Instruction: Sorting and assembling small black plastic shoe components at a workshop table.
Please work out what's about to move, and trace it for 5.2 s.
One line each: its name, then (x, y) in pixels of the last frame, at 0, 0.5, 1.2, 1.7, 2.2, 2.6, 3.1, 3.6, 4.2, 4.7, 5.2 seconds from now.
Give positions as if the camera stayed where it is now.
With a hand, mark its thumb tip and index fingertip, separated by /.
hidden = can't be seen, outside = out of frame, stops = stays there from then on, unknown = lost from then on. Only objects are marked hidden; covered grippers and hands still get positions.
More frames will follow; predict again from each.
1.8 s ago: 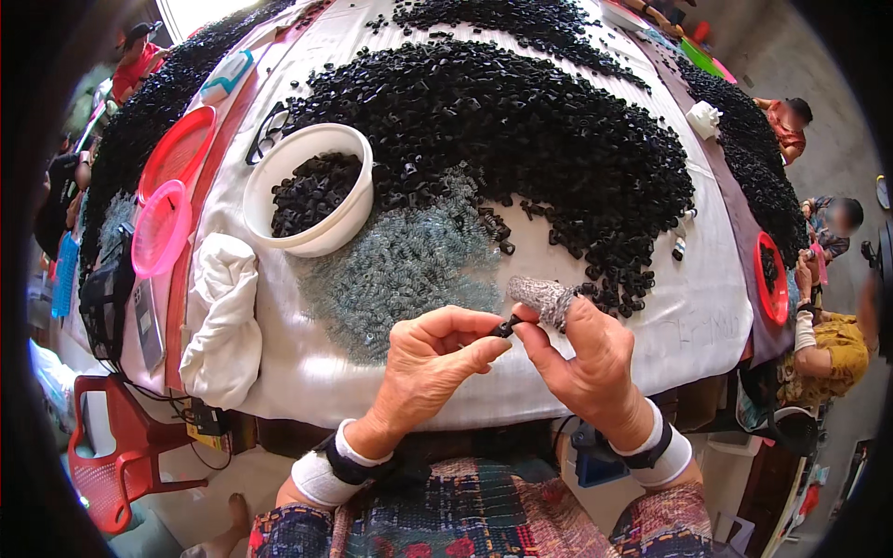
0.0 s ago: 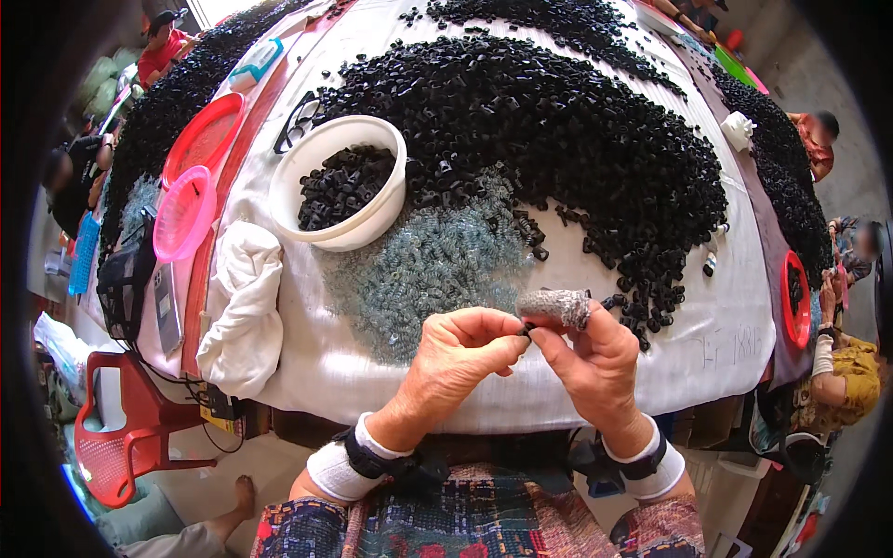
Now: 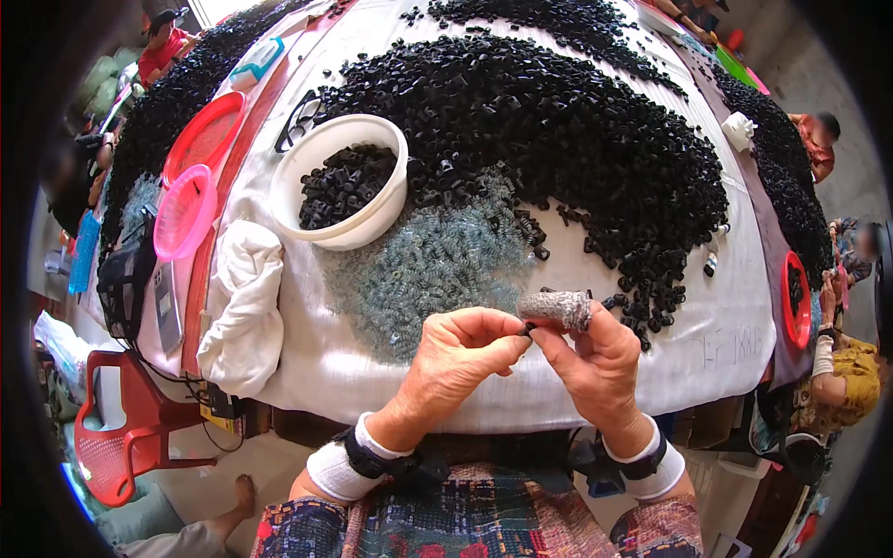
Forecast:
small black plastic cap: (527, 329) (527, 326) (517, 331) (518, 322) (519, 324) (525, 332) (531, 339) (532, 357) (341, 164) hidden hidden
left hand: (523, 340)/(526, 330) (527, 339)/(523, 323) (520, 338)/(515, 332) (510, 331)/(512, 323) (508, 329)/(515, 324) (514, 335)/(520, 333) (513, 337)/(526, 338) (520, 351)/(529, 351) (325, 176)/(350, 171) (368, 223)/(392, 214) (480, 325)/(495, 320)
right hand: (535, 335)/(540, 304) (533, 325)/(545, 305) (532, 338)/(533, 319) (518, 347)/(532, 295) (504, 346)/(518, 305) (515, 351)/(530, 325) (520, 352)/(534, 321) (519, 363)/(533, 339) (565, 248)/(554, 218) (568, 277)/(556, 248) (594, 293)/(584, 268)

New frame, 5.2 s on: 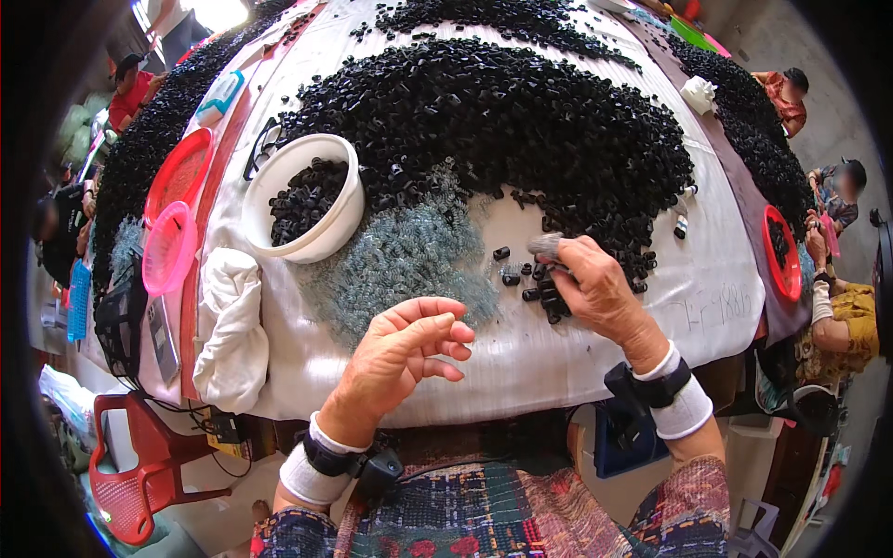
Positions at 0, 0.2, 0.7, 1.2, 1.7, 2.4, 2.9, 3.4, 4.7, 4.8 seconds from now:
small black plastic cap: hidden hidden hidden hidden (503, 276) (448, 298) (460, 312) (471, 320) (501, 328) (502, 328)
left hand: (443, 314)/(459, 308) (446, 307)/(462, 302) (435, 300)/(449, 295) (445, 303)/(457, 298) (455, 305)/(462, 296) (441, 303)/(454, 288) (455, 318)/(462, 306) (465, 328)/(469, 315) (498, 341)/(502, 324) (498, 341)/(503, 323)
right hand: (559, 271)/(545, 248) (528, 267)/(518, 247) (533, 295)/(525, 271) (515, 290)/(503, 270) (509, 287)/(503, 254) (536, 299)/(523, 281) (550, 289)/(541, 271) (529, 328)/(526, 307) (520, 329)/(517, 288) (521, 328)/(514, 291)

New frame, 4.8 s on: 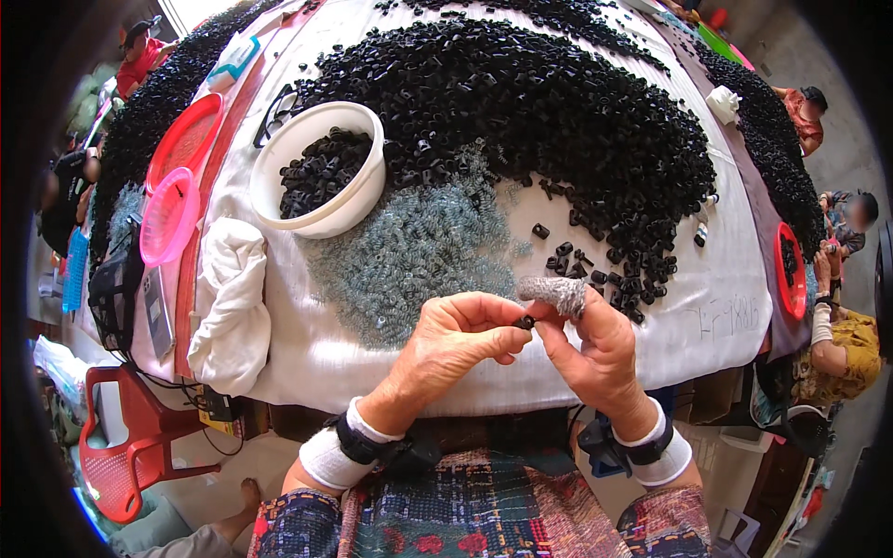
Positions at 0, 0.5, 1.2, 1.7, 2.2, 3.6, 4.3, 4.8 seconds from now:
small black plastic cap: (526, 322) (508, 307) (509, 311) (519, 312) (516, 319) (524, 329) (521, 321) (515, 320)
left hand: (521, 335)/(526, 316) (503, 320)/(506, 303) (504, 325)/(507, 310) (519, 325)/(517, 307) (518, 332)/(514, 315) (519, 336)/(520, 336) (521, 332)/(521, 328) (516, 329)/(519, 328)
right hand: (544, 323)/(543, 285) (583, 266)/(578, 243) (557, 268)/(548, 244) (545, 305)/(546, 275) (535, 313)/(541, 298) (516, 350)/(529, 314) (531, 326)/(524, 306) (529, 327)/(526, 308)

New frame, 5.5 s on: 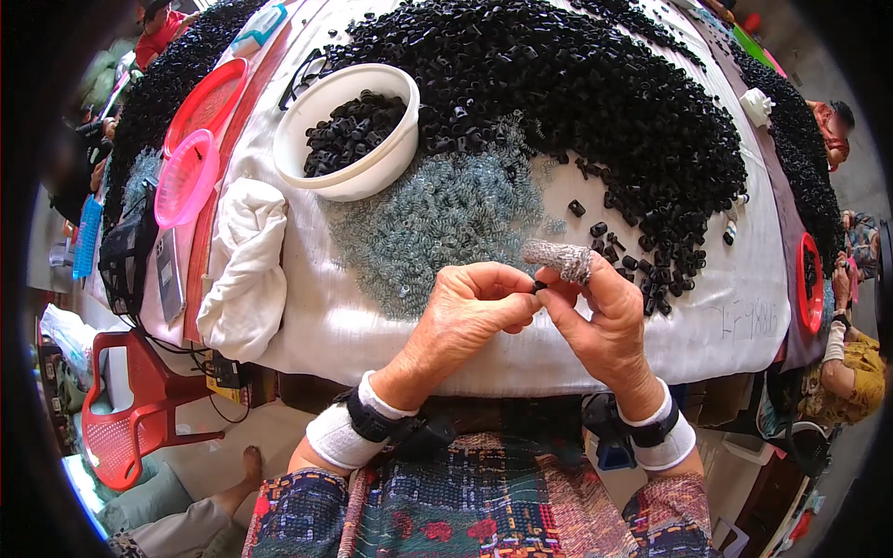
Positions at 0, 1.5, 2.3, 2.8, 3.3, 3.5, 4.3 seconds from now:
right hand: (544, 291)/(546, 258) (534, 316)/(548, 260) (534, 323)/(546, 281) (546, 307)/(542, 285) (557, 296)/(564, 273) (556, 295)/(563, 273) (555, 306)/(554, 281)

